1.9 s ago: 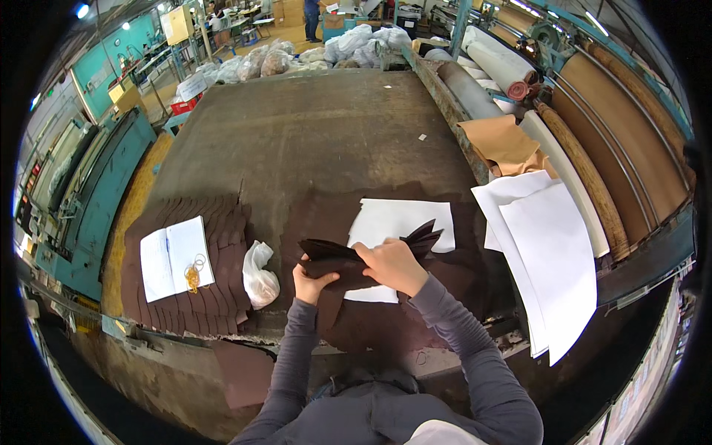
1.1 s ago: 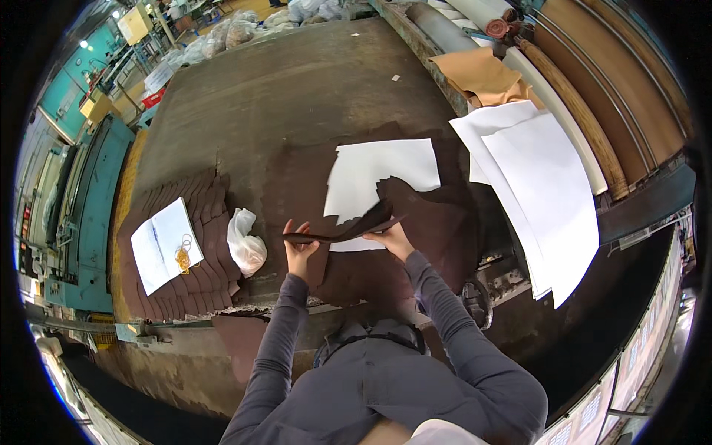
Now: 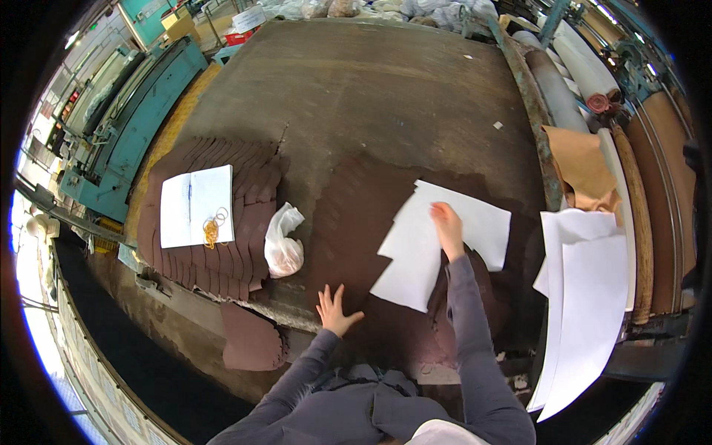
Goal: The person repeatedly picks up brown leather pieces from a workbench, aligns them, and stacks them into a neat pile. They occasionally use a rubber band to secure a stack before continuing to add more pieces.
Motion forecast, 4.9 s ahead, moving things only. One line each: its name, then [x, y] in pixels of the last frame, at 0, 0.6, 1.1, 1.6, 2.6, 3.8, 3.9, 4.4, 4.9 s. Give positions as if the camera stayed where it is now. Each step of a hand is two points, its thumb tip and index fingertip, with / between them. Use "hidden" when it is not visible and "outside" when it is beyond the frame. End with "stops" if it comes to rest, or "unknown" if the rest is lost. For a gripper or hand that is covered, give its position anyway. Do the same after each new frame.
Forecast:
stack of brown leather pieces: [473, 295] [473, 295] [473, 295] [473, 295] [479, 303] [472, 312] [463, 299] [464, 282] [294, 345]
stack of brown leather pieces: [354, 234] [329, 218] [334, 298] [399, 326] hidden hidden hidden hidden hidden
left hand: [361, 310]/[341, 285] [370, 320]/[350, 296] [353, 290]/[328, 258] [379, 262]/[374, 250] [448, 260]/[445, 237] [433, 314]/[444, 263] [427, 298]/[424, 240] [436, 290]/[428, 249] [276, 347]/[275, 333]
right hand: [434, 214]/[435, 208] [346, 207]/[354, 191] [393, 296]/[382, 268] [463, 277]/[503, 243] [494, 311]/[512, 309] [495, 323]/[524, 292] [476, 317]/[508, 289] [471, 304]/[487, 286] [336, 313]/[347, 288]

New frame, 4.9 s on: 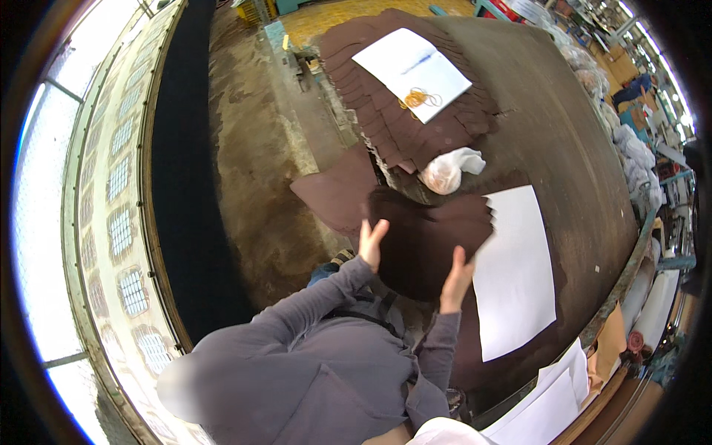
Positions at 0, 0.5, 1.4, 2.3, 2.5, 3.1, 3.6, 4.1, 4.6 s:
stack of brown leather pieces: [423, 239] [335, 189] [345, 193] stops
stack of brown leather pieces: hidden hidden [481, 323] [481, 323] [481, 323] [481, 323] [481, 328] [460, 332] [450, 319]
large white paper sheet: [514, 269] [514, 269] [601, 287] [508, 419] [516, 421] stops
left hand: [384, 223]/[384, 211] [298, 189]/[304, 199] [228, 90]/[235, 82] [466, 231]/[467, 227] [474, 331]/[494, 309] [473, 344]/[492, 321] [474, 343]/[495, 319] [487, 324]/[492, 315] [468, 304]/[465, 298]
right hand: [465, 252]/[476, 244] [366, 195]/[385, 178] [583, 360]/[595, 356] [548, 431]/[558, 433] [572, 340]/[580, 332] [547, 299]/[547, 307] [544, 300]/[544, 306] [518, 321]/[527, 309] [541, 256]/[545, 257]

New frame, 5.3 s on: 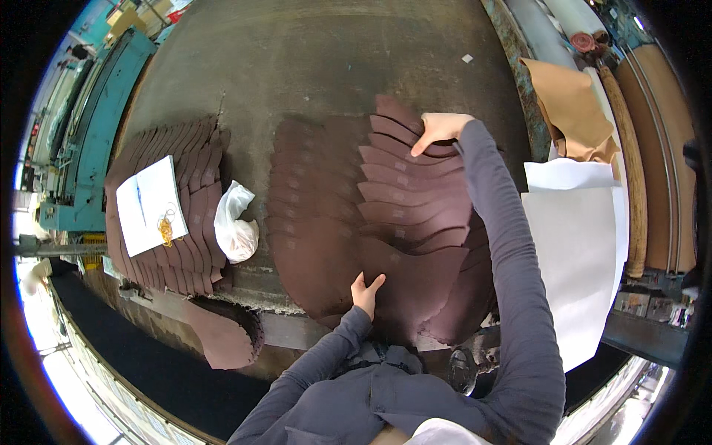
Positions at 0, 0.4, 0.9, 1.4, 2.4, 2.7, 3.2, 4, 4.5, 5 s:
stack of brown leather pieces: [414, 234] [411, 238] [416, 259] [413, 272] [424, 254] [396, 214] [362, 207] [375, 197] [371, 220] [376, 253]
left hand: [382, 273]/[378, 267] [384, 275]/[380, 268] [383, 276]/[377, 265] [393, 273]/[384, 255] [388, 266]/[384, 260] [366, 239]/[362, 228] [306, 229]/[324, 223] [366, 237]/[351, 215] [341, 266]/[317, 234] [336, 293]/[304, 242]
right hand: [418, 156]/[427, 140] [405, 196]/[412, 182] [420, 238]/[422, 215] [413, 293]/[422, 246] [405, 307]/[427, 302] [397, 281]/[422, 262] [412, 333]/[415, 322] [416, 210]/[431, 190] [402, 260]/[427, 224] [403, 283]/[422, 248]

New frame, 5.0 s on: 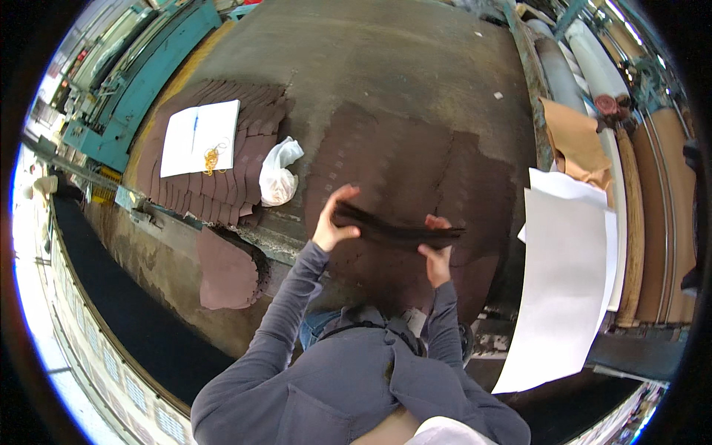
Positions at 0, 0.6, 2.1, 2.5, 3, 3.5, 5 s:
stack of brown leather pieces: [395, 231] [393, 253] [248, 270] hidden hidden hidden hidden
yellow rubber band: hidden hidden hidden hidden hidden [215, 156] [187, 259]
left hand: [363, 235]/[347, 186] [370, 256]/[356, 224] [225, 231]/[214, 231] [249, 264]/[242, 242] [249, 263]/[242, 242] unknown
right hand: [419, 247]/[440, 219] [409, 258]/[427, 236] [274, 251]/[290, 252] [271, 181]/[275, 176] [219, 164]/[217, 159] [215, 143]/[216, 139] [195, 220]/[195, 218]

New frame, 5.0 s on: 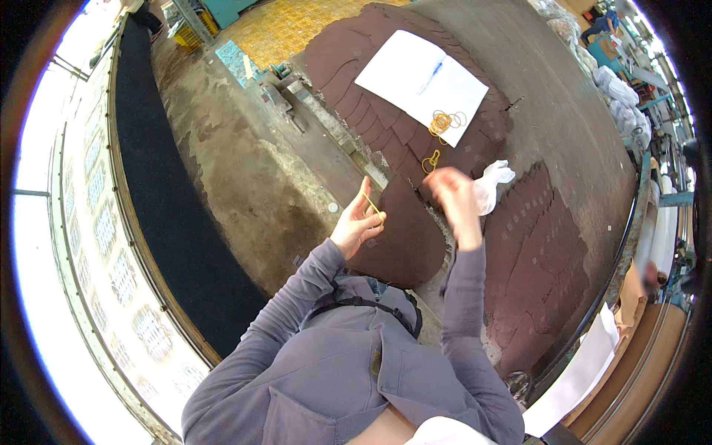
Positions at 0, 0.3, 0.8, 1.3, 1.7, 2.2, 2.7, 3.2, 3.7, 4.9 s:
stack of brown leather pieces: [398, 239] [398, 239] [398, 239] [399, 239] [403, 242] [387, 254] [387, 248] [401, 230] [400, 229] hidden
yellow rubber band: [374, 207] [403, 224] [419, 228] [401, 235] [407, 245] [392, 272] [389, 266] [404, 236] [403, 236] hidden
left hand: [384, 211]/[368, 177] [401, 215]/[355, 182] [404, 170]/[390, 176] [390, 179]/[390, 184] [410, 186]/[405, 192] [394, 183]/[382, 192] [372, 195]/[371, 207] [381, 216]/[376, 203] [360, 219]/[353, 207] unknown
right hand: [434, 184]/[431, 180] [455, 229]/[469, 221] [462, 262]/[446, 263] [451, 245]/[436, 240] [452, 249]/[438, 244] [447, 252]/[433, 256] [435, 253]/[422, 253] [434, 267]/[436, 258] [455, 244]/[457, 236] [415, 289]/[411, 286]

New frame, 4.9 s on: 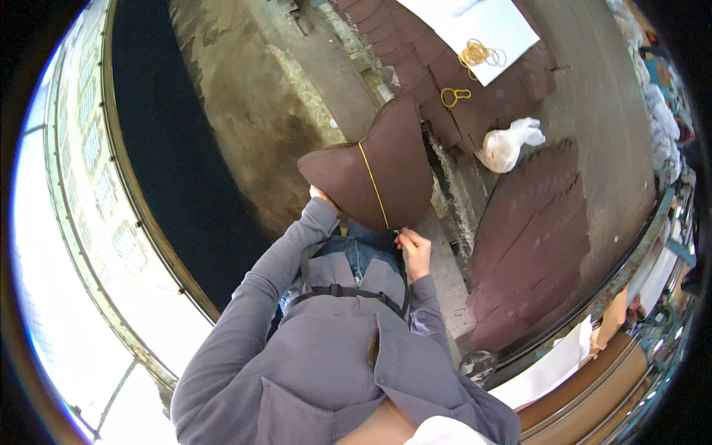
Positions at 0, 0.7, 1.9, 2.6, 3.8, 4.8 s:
stack of brown leather pieces: hidden hidden [348, 157] [337, 114] [334, 109] [367, 159]
yellow rubber band: hidden [368, 184] [349, 166] [332, 125] [325, 112] [350, 166]
right hand: [400, 237]/[397, 233] [383, 229]/[385, 231] [410, 160]/[393, 153] [387, 102]/[403, 116] [403, 319]/[405, 313] [410, 308]/[408, 305]

